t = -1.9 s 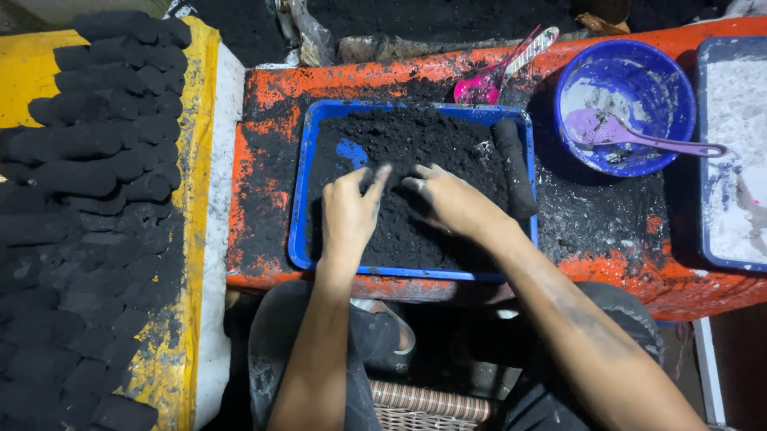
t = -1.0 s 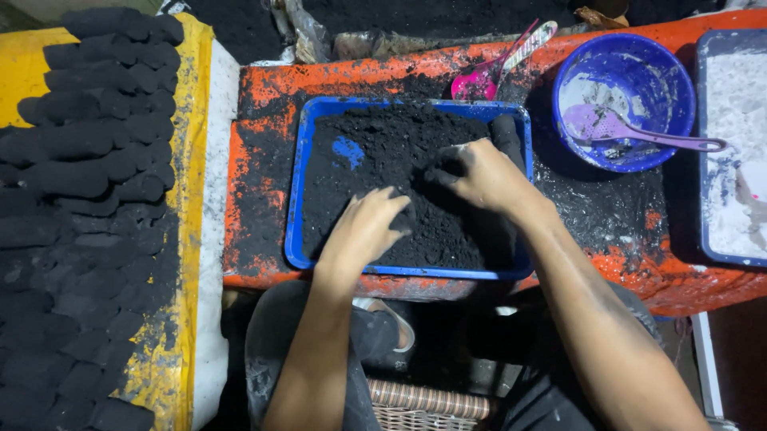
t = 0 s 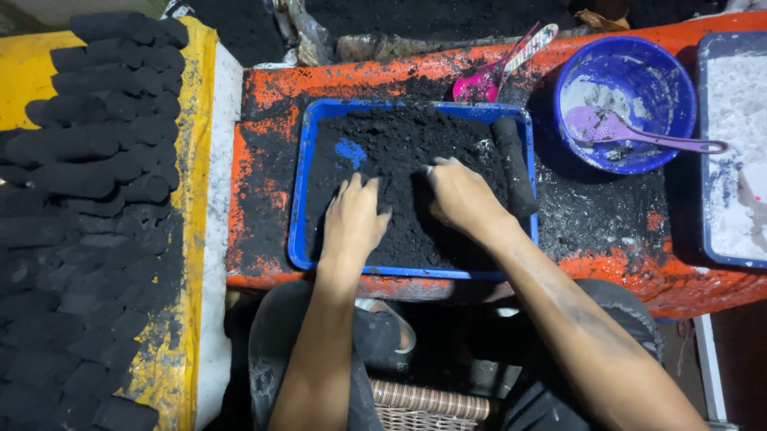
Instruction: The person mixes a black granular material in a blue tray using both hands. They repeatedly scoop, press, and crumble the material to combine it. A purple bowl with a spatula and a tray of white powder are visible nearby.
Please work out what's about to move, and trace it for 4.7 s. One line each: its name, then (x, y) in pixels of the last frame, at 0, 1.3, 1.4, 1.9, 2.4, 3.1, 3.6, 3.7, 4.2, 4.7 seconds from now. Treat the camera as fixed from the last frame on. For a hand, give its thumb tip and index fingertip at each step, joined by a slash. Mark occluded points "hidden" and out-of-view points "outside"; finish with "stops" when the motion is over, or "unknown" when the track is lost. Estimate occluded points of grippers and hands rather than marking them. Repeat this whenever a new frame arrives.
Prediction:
left hand: (389, 213)/(375, 179) (379, 210)/(380, 190) (382, 208)/(378, 185) (392, 175)/(379, 171) (393, 185)/(385, 179) (390, 181)/(380, 180) (387, 184)/(375, 177) (383, 196)/(363, 171) (398, 183)/(381, 167) (388, 168)/(373, 157)
right hand: (439, 203)/(431, 182) (417, 184)/(411, 153) (422, 181)/(422, 164) (416, 181)/(418, 162) (424, 178)/(422, 162) (412, 189)/(420, 192) (422, 190)/(416, 162) (414, 227)/(409, 153) (406, 203)/(399, 165) (417, 181)/(407, 138)

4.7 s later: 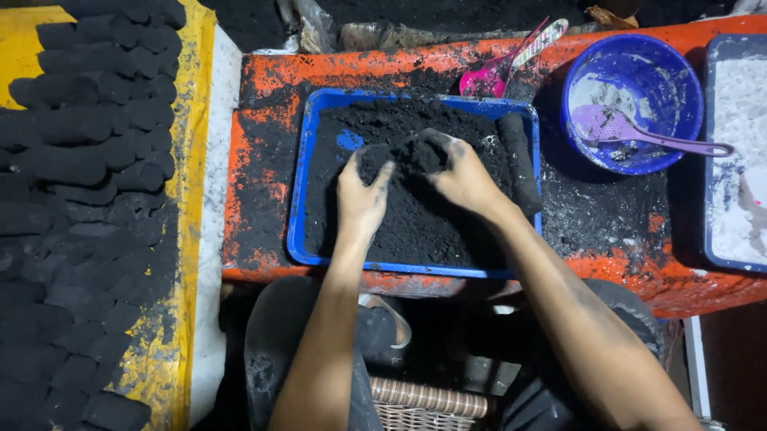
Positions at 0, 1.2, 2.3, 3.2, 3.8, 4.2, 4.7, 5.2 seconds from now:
left hand: (392, 163)/(377, 151) (378, 154)/(388, 180) (375, 164)/(368, 175) (379, 188)/(377, 165) (386, 214)/(382, 179) (386, 212)/(385, 179) (371, 222)/(369, 196) (372, 178)/(365, 178)
right hand: (422, 176)/(413, 132) (405, 172)/(411, 145) (388, 228)/(388, 155) (429, 180)/(422, 142) (425, 209)/(405, 172) (424, 214)/(405, 177) (427, 213)/(407, 179) (398, 228)/(392, 173)

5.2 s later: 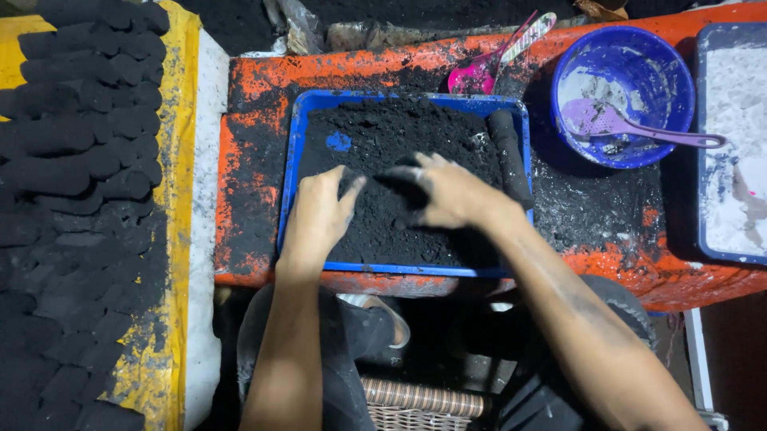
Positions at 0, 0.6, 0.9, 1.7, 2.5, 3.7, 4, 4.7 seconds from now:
left hand: (359, 179)/(353, 179) (363, 218)/(355, 177) (356, 207)/(351, 174) (374, 170)/(363, 175) (359, 239)/(349, 198) (362, 198)/(347, 188) (370, 221)/(350, 182) (362, 214)/(354, 183)
right hand: (387, 229)/(381, 173) (408, 183)/(403, 158) (405, 165)/(412, 137) (395, 195)/(387, 163) (405, 191)/(391, 160) (408, 172)/(419, 154) (421, 176)/(424, 158) (402, 208)/(391, 180)

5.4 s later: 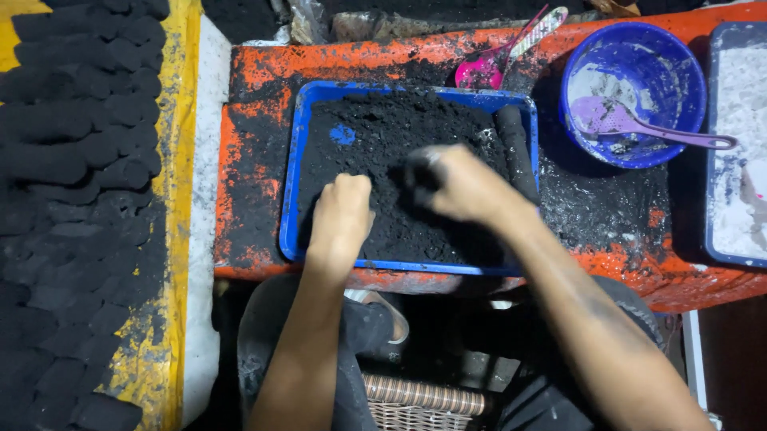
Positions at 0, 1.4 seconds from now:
left hand: (363, 211)/(361, 200) (405, 180)/(399, 179)
right hand: (412, 196)/(408, 179) (425, 164)/(432, 149)

